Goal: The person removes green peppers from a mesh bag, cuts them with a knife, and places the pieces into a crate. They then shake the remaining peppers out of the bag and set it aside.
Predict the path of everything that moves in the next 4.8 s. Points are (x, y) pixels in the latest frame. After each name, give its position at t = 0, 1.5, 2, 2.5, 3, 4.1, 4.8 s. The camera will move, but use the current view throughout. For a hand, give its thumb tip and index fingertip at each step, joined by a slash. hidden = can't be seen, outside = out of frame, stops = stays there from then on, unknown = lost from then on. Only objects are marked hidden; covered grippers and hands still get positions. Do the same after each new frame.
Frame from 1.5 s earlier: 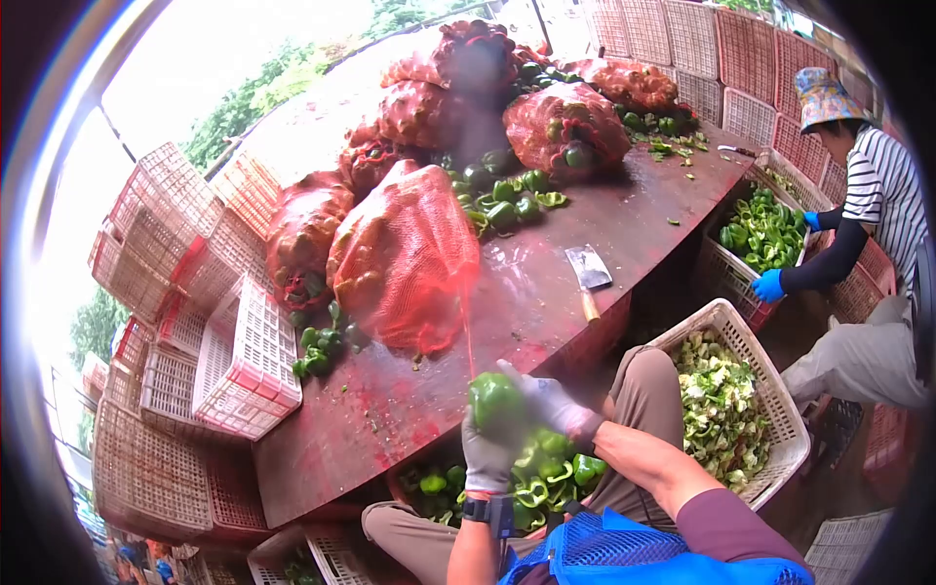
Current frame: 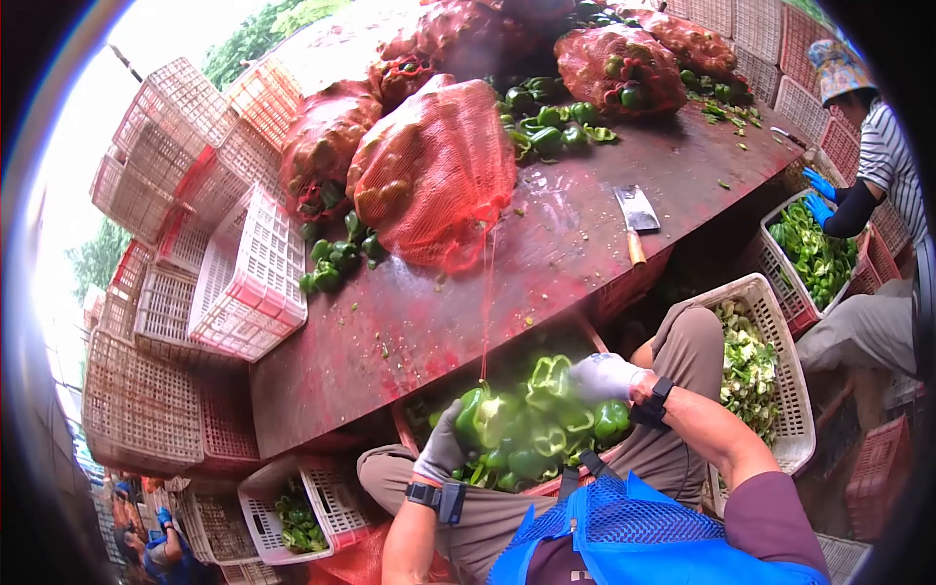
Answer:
small curved knife: hidden (509, 358) (506, 374) (546, 323) (574, 310) (552, 370) (759, 256)
green bell pepper: (487, 418) (523, 395) (519, 398) (524, 402) hidden hidden hidden
pale pepper core: hidden hidden hidden (534, 383) (558, 346) (540, 410) (712, 281)
left hand: (460, 402)/(486, 399) (548, 414)/(502, 365) (533, 407)/(516, 376) (517, 402)/(520, 383) (515, 406)/(499, 376) (559, 425)/(562, 426) (510, 402)/(486, 375)
right hand: (573, 389)/(573, 385) (536, 377)/(531, 370) (531, 385)/(528, 377) (533, 360)/(532, 362) (560, 334)/(544, 336) (548, 401)/(548, 402) (730, 276)/(727, 277)

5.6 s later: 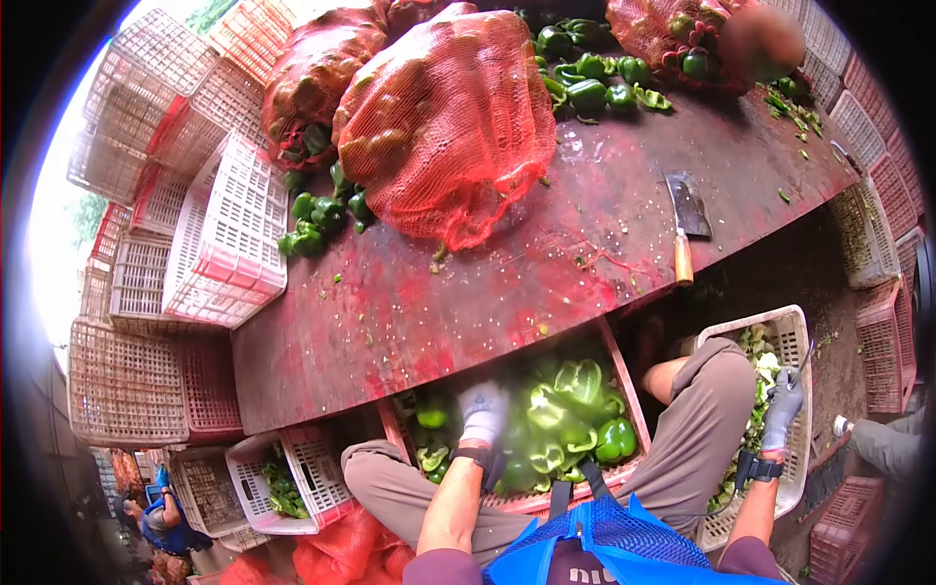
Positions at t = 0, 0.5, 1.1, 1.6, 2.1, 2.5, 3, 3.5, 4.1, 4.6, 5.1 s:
small curved knife: (804, 361) (759, 339) (621, 284) (583, 278) (574, 289) (564, 299) (536, 315) (516, 394) (515, 414) hidden hidden
open red mesh bag of peppers: (446, 127) (446, 127) (443, 110) (446, 92) (444, 102) (448, 103) (443, 124) stops
green bell pepper: hidden hidden hidden hidden hidden hidden (478, 310) (500, 382) (502, 401) (493, 433) (488, 444)
left hand: (504, 392)/(494, 394) (502, 389)/(483, 381) (503, 212)/(498, 209) (458, 99)/(459, 100) (453, 137)/(438, 145) (453, 146)/(443, 139) (435, 302)/(470, 288) (460, 376)/(504, 355) (466, 399)/(504, 381) (463, 436)/(495, 424) (457, 453)/(489, 438)
right hand: (782, 370)/(780, 373) (770, 393)/(773, 395) (615, 286)/(615, 264) (597, 280)/(597, 258) (590, 291)/(592, 271) (586, 296)/(588, 286) (562, 328)/(553, 277) (549, 388)/(518, 338) (546, 409)/(514, 361) (534, 429)/(500, 392) (519, 436)/(497, 404)

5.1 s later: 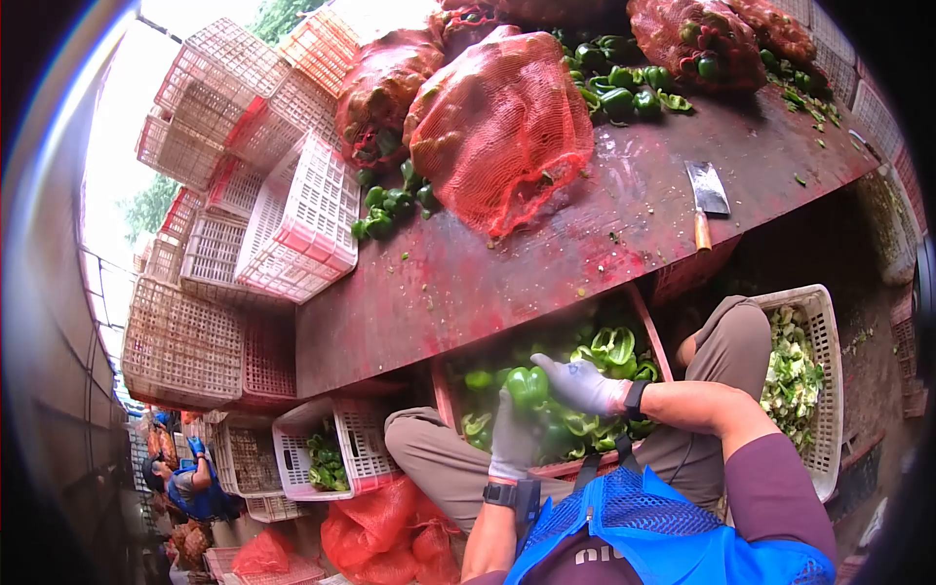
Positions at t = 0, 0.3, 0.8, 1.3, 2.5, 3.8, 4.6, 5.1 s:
small curved knife: hidden hidden hidden hidden (522, 413) (564, 323) (583, 354) (624, 335)
green bell pepper: (526, 388) (533, 402) (550, 423) (550, 422) (529, 416) hidden hidden hidden
left hand: (498, 390)/(528, 379) (504, 402)/(538, 397) (535, 418)/(551, 417) (550, 443)/(557, 427) (514, 402)/(534, 396) (522, 418)/(499, 399) (560, 399)/(554, 390) (599, 352)/(608, 315)
right hand: (556, 386)/(537, 352) (562, 403)/(539, 381) (579, 437)/(585, 443) (578, 413)/(570, 410) (544, 419)/(523, 406) (551, 355)/(549, 359) (575, 390)/(562, 373) (552, 377)/(547, 365)

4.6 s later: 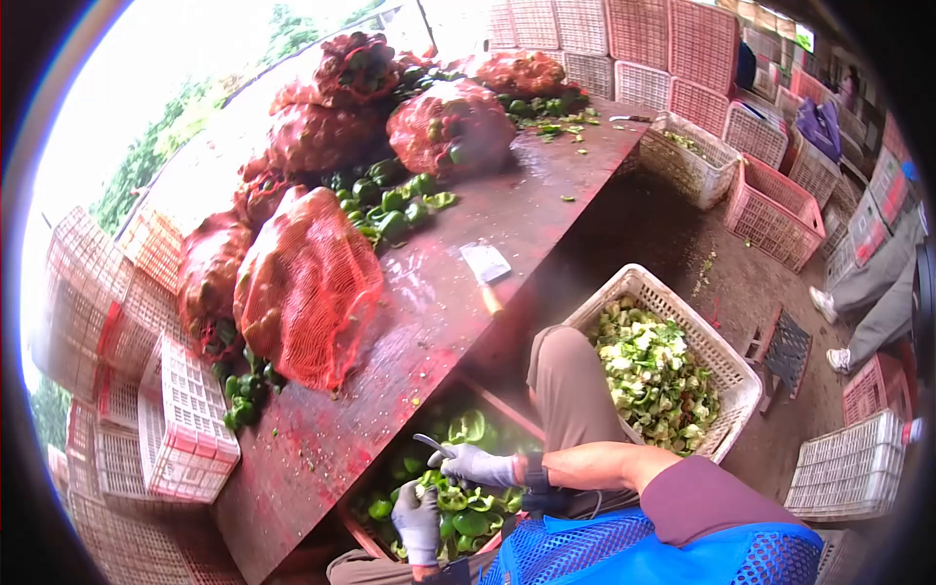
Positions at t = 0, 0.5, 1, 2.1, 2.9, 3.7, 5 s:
small curved knife: (434, 446) (456, 415) (479, 381) (411, 369) (409, 387) (404, 396) (397, 489)
open red mesh bag of peppers: (309, 285) (309, 285) (326, 303) (301, 288) (306, 277) (304, 279) (301, 299)
green bell pepper: hidden hidden hidden hidden hidden (352, 342) (389, 489)
left hand: (434, 488)/(425, 483) (423, 438)/(414, 408) (368, 327)/(363, 323) (270, 326)/(283, 331) (350, 329)/(329, 309) (352, 369)/(329, 356) (362, 501)/(382, 477)
right hand: (443, 476)/(429, 469) (420, 475)/(413, 468) (421, 366)/(416, 364) (409, 380)/(407, 376) (416, 391)/(406, 380) (419, 396)/(407, 385) (423, 486)/(386, 454)

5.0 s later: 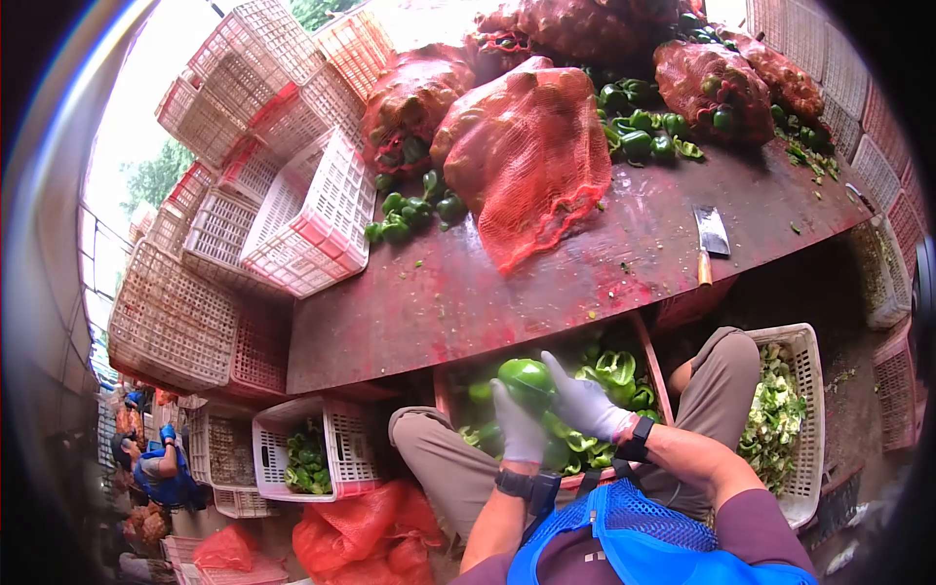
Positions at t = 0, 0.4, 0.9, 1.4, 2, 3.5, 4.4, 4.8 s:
small curved knife: (535, 389) (546, 393) hidden hidden hidden (544, 399) (559, 400) (535, 392)
green bell pepper: (526, 385) (536, 387) (554, 396) (553, 411) (546, 436) (554, 417) (559, 425) (542, 416)
left hand: (492, 381)/(524, 368) (501, 381)/(531, 370) (520, 381)/(553, 378) (528, 399)/(557, 398) (527, 413)/(552, 415) (566, 433)/(565, 413) (560, 448)/(563, 415) (558, 431)/(546, 406)
right hand: (559, 400)/(549, 350) (568, 398)/(561, 350) (563, 389)/(563, 344) (561, 420)/(545, 400) (589, 422)/(561, 395) (561, 421)/(558, 403) (563, 437)/(553, 423) (550, 415)/(548, 406)

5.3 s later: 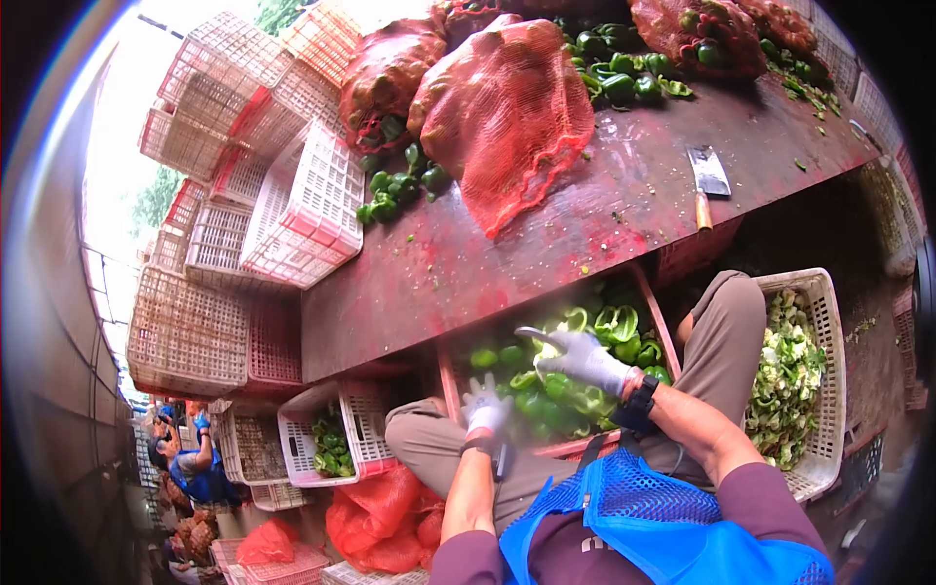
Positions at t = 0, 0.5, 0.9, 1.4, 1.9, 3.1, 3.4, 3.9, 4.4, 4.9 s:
small curved knife: (535, 335) (537, 340) (532, 366) (532, 351) (561, 344) (725, 232) (725, 230) (721, 230) (707, 232) (677, 170)
left hand: (508, 398)/(484, 372) (553, 370)/(543, 354) (550, 377)/(548, 373) (534, 378)/(522, 378) (677, 373)/(675, 314) (581, 333)/(572, 323) (571, 320)/(575, 322) (616, 338)/(608, 332) (633, 335)/(631, 310) (565, 215)/(561, 207)
right hand: (540, 365)/(548, 354) (543, 363)/(541, 356) (550, 378)/(548, 367) (547, 367)/(555, 365) (613, 347)/(630, 316) (705, 235)/(698, 233) (705, 233)/(697, 232) (702, 235)/(696, 236) (690, 240)/(681, 240) (662, 189)/(652, 193)

